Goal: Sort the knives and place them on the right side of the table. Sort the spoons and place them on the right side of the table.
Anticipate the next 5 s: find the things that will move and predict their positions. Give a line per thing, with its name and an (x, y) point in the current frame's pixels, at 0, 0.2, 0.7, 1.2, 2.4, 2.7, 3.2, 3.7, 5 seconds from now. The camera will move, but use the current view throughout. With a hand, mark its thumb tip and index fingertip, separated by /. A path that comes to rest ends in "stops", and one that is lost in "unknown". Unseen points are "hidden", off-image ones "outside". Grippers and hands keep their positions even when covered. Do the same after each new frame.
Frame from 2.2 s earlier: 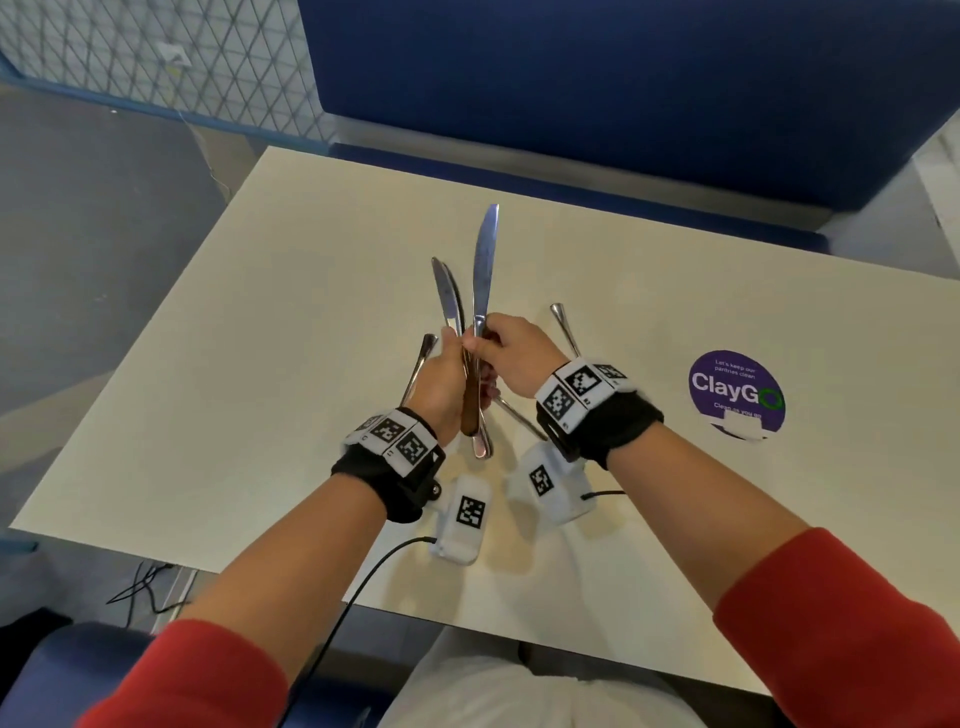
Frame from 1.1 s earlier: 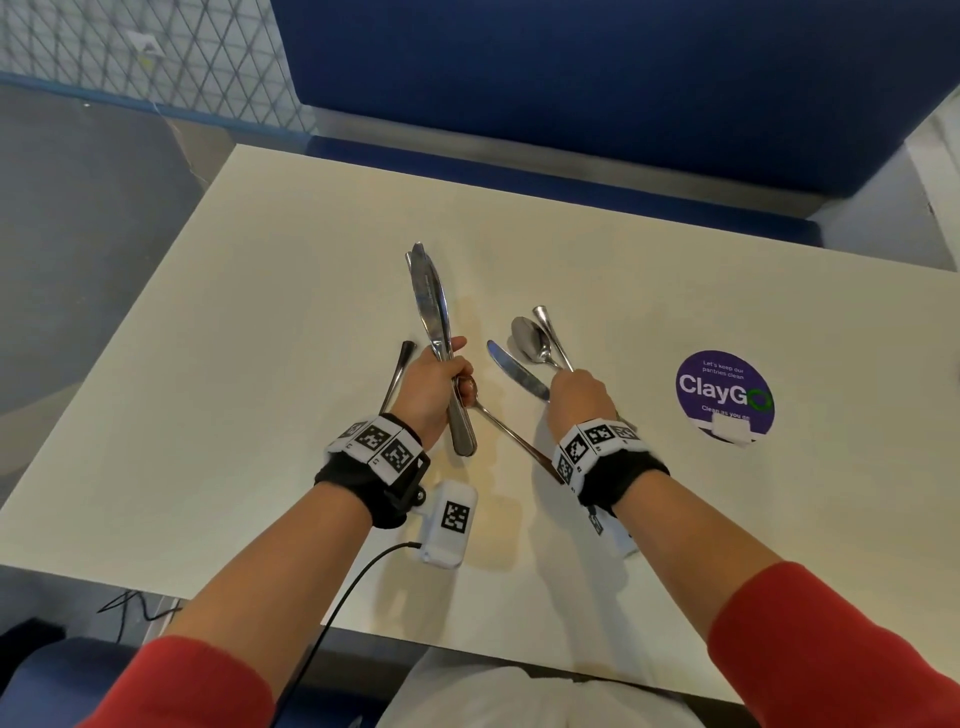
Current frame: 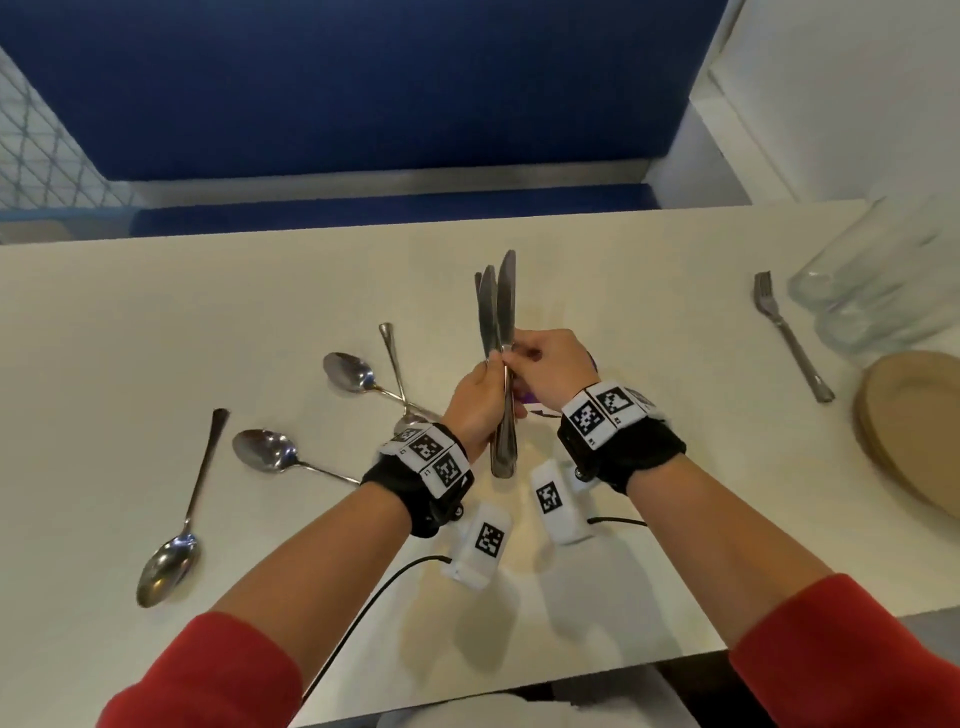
bunch of table knives: (499, 365) (643, 351) (771, 332) (790, 316) (775, 337) (772, 339) (772, 337) (780, 328) (726, 339)
left hand: (494, 346)/(522, 367) (619, 328)/(647, 358) (741, 332)/(724, 341) (753, 325)/(755, 345) (751, 353)/(715, 333) (744, 349)/(716, 335) (742, 348)/(708, 334) (732, 335)/(705, 330) (402, 373)/(411, 370)
right hand: (500, 350)/(489, 342) (629, 339)/(616, 323) (775, 354)/(745, 341) (773, 340)/(748, 326) (769, 354)/(765, 358) (757, 351)/(757, 353) (765, 351)/(761, 351) (757, 339)/(754, 326) (414, 398)/(422, 398)

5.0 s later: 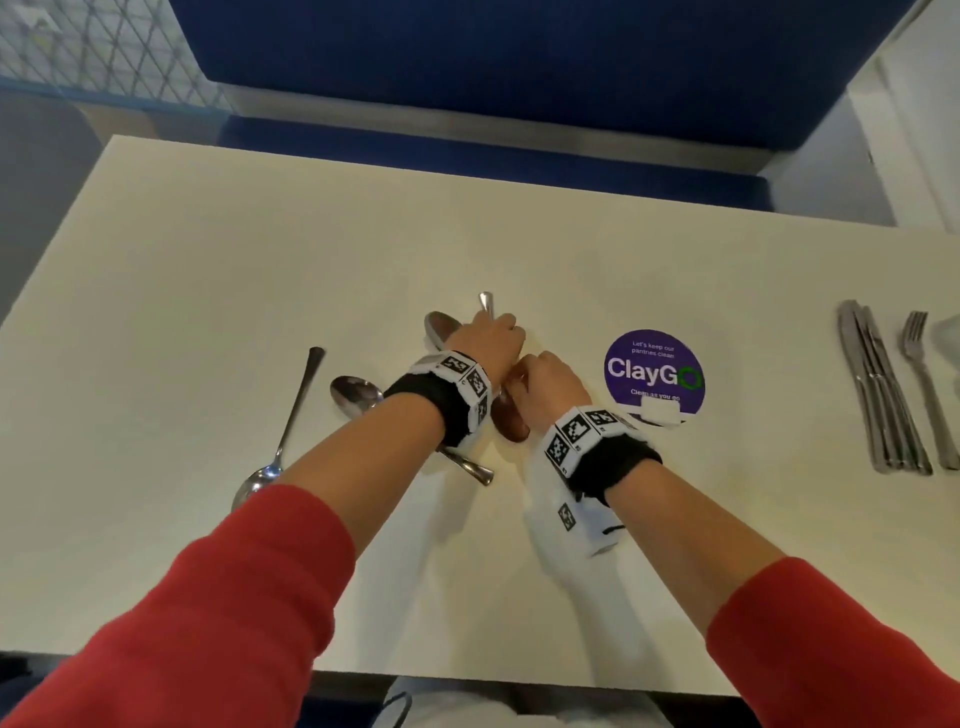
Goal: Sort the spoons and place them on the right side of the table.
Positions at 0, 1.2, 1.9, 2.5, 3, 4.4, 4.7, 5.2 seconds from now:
bunch of spoons: hidden (422, 316) (490, 353) (414, 360) (349, 372) (249, 350) (227, 358) (251, 345)
metal spoon: (285, 435) (285, 435) (285, 435) (285, 435) (285, 435) (285, 435) (282, 439) (403, 376)
metal spoon: (405, 428) (405, 428) (405, 428) (405, 428) (426, 431) hidden hidden hidden
left hand: (503, 348)/(509, 345) (431, 322)/(418, 317) (491, 359)/(491, 353) (421, 359)/(413, 360) (360, 372)/(349, 370) (261, 363)/(274, 344) (234, 370)/(248, 350) (253, 352)/(269, 338)
right hand: (512, 377)/(516, 376) (507, 397)/(505, 396) (492, 373)/(487, 339) (443, 375)/(443, 362) (418, 441)/(422, 441) (289, 359)/(275, 353) (285, 422)/(276, 411) (420, 381)/(419, 379)

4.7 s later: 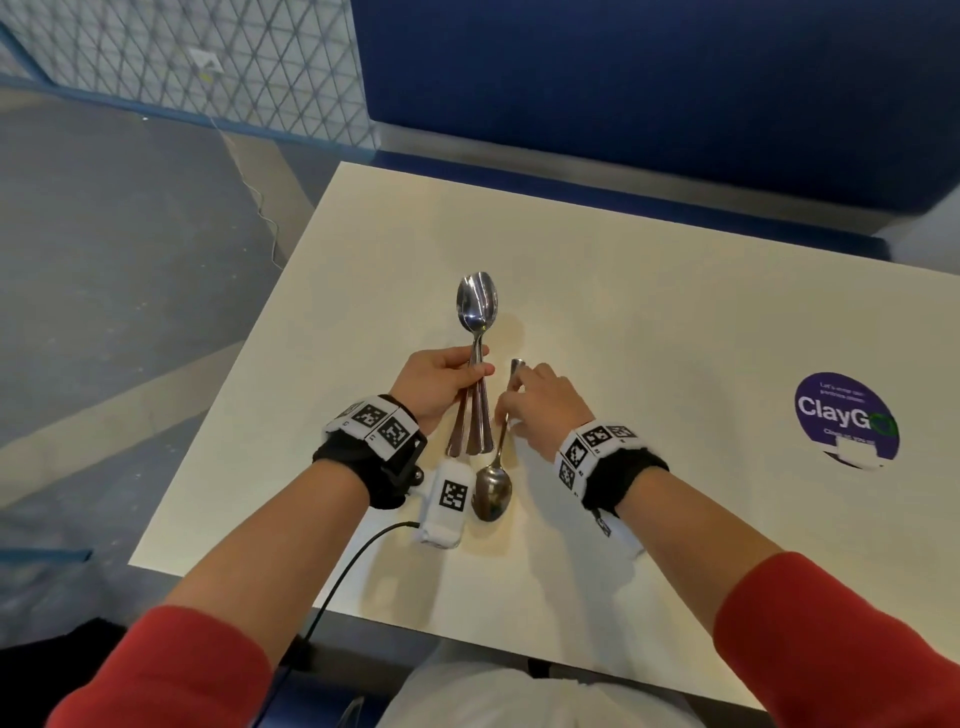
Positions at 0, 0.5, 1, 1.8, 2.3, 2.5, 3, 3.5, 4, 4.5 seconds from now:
bunch of spoons: (475, 359) (486, 349) (580, 354) (653, 363) (761, 394) (806, 405) (948, 435) outside outside outside
metal spoon: (502, 438) (614, 392) hidden hidden hidden hidden hidden hidden hidden hidden
left hand: (486, 370)/(488, 354) (493, 356)/(498, 345) (566, 355)/(585, 348) (650, 370)/(657, 355) (764, 378)/(764, 377) (818, 394)/(814, 391) outside/(939, 422) outside outside outside
right hand: (506, 423)/(494, 412) (631, 398)/(628, 396) (572, 364)/(577, 367) (651, 366)/(634, 367) (750, 407)/(740, 394) (794, 422)/(790, 419) (936, 452)/(931, 433) outside outside outside

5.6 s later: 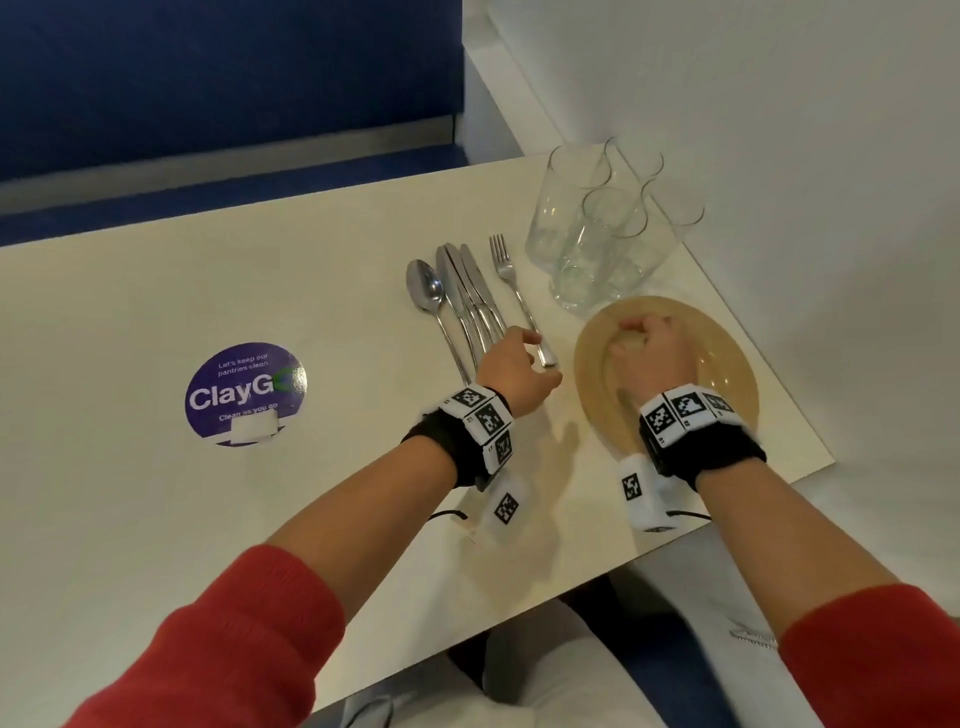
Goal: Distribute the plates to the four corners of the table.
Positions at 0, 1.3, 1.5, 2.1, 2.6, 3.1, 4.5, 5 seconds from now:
tan plate: (666, 375) (246, 432) (250, 451) (254, 574) (190, 595) stops
tan plate: hidden hidden (118, 470) (14, 428) outside outside outside outside
tan plate: hidden hidden hidden hidden hidden outside outside (168, 285)
left hand: (559, 368)/(535, 335) (65, 428)/(116, 415) outside outside outside outside outside outside
right hand: (618, 348)/(623, 327) (348, 365)/(368, 372) (342, 377)/(353, 379) (311, 469)/(336, 459) (77, 429)/(126, 416) outside outside (193, 340)/(237, 324)

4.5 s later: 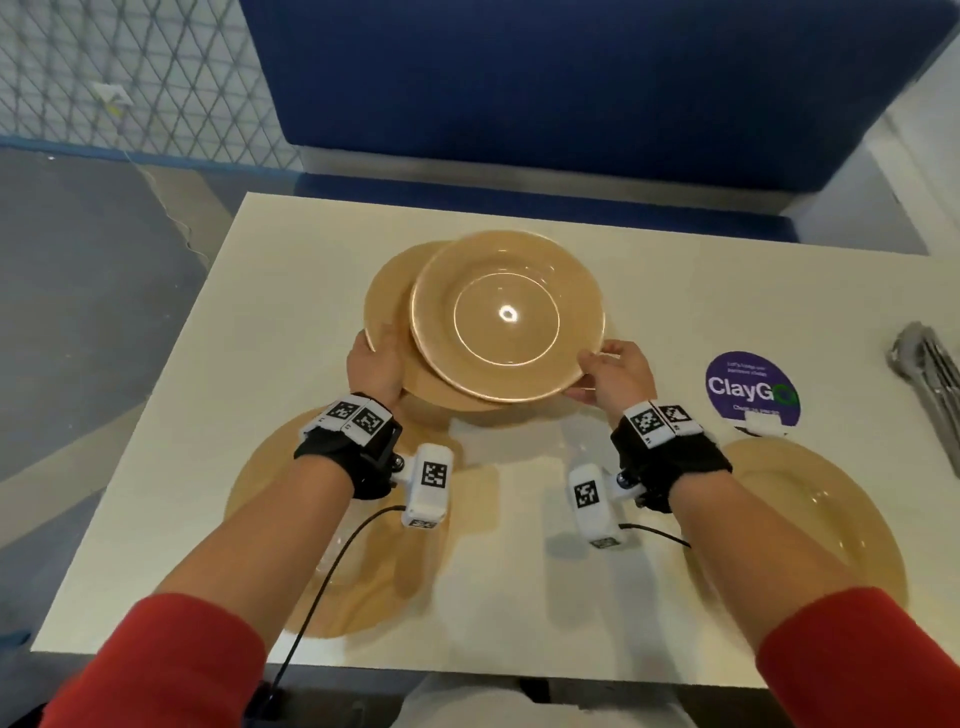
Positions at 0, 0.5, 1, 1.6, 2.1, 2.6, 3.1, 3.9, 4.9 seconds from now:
tan plate: (798, 540) (798, 540) (798, 540) (798, 540) (798, 540) (798, 540) (798, 540) (798, 540) (819, 564)
tan plate: (507, 315) (712, 291) (729, 291) (738, 290) stops
tan plate: (442, 326) (412, 279) (414, 271) (419, 262) (409, 264) (408, 259) stops
left hand: (393, 316)/(394, 322) (399, 308)/(388, 309) (428, 329)/(415, 328) (447, 319)/(435, 322) (422, 328)/(419, 318) (418, 312)/(373, 308) (280, 455)/(285, 416) (365, 412)/(362, 380) (713, 499)/(716, 466)
right hand: (579, 354)/(594, 344) (737, 339)/(748, 335) (754, 345)/(751, 350) (724, 348)/(733, 367) (723, 341)/(738, 367) (663, 352)/(669, 360) (431, 466)/(434, 439) (465, 442)/(470, 424) (871, 488)/(839, 461)

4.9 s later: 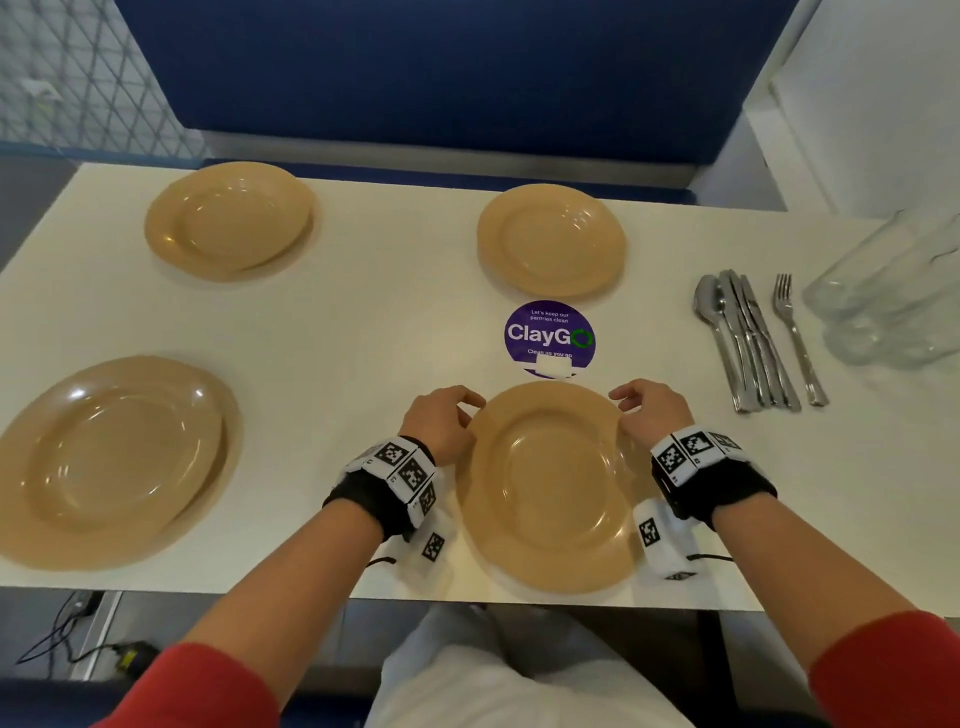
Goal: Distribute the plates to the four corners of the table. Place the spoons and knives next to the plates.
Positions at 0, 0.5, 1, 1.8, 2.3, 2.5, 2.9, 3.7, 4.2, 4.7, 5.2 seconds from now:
table knife: hidden hidden hidden hidden hidden hidden hidden (793, 329) (704, 480) (710, 489) (708, 459)
metal spoon: hidden hidden hidden hidden hidden hidden (725, 335) (710, 323) (693, 385) (726, 446) (739, 485)
left hand: (469, 430)/(484, 401) (481, 413)/(484, 390) (486, 265)/(461, 261) (482, 251)/(456, 241) (685, 304)/(664, 295) (732, 337)/(718, 349) (734, 350)/(730, 359) (716, 331)/(717, 338) (698, 393)/(699, 399) (738, 462)/(736, 464) (698, 465)/(692, 436)
right hand: (631, 418)/(613, 397) (626, 411)/(613, 393) (613, 293)/(622, 285) (594, 271)/(609, 266) (754, 337)/(748, 330) (802, 353)/(789, 347) (785, 355)/(777, 356) (781, 354)/(780, 348) (692, 474)/(691, 461) (719, 430)/(708, 442) (726, 472)/(738, 492)

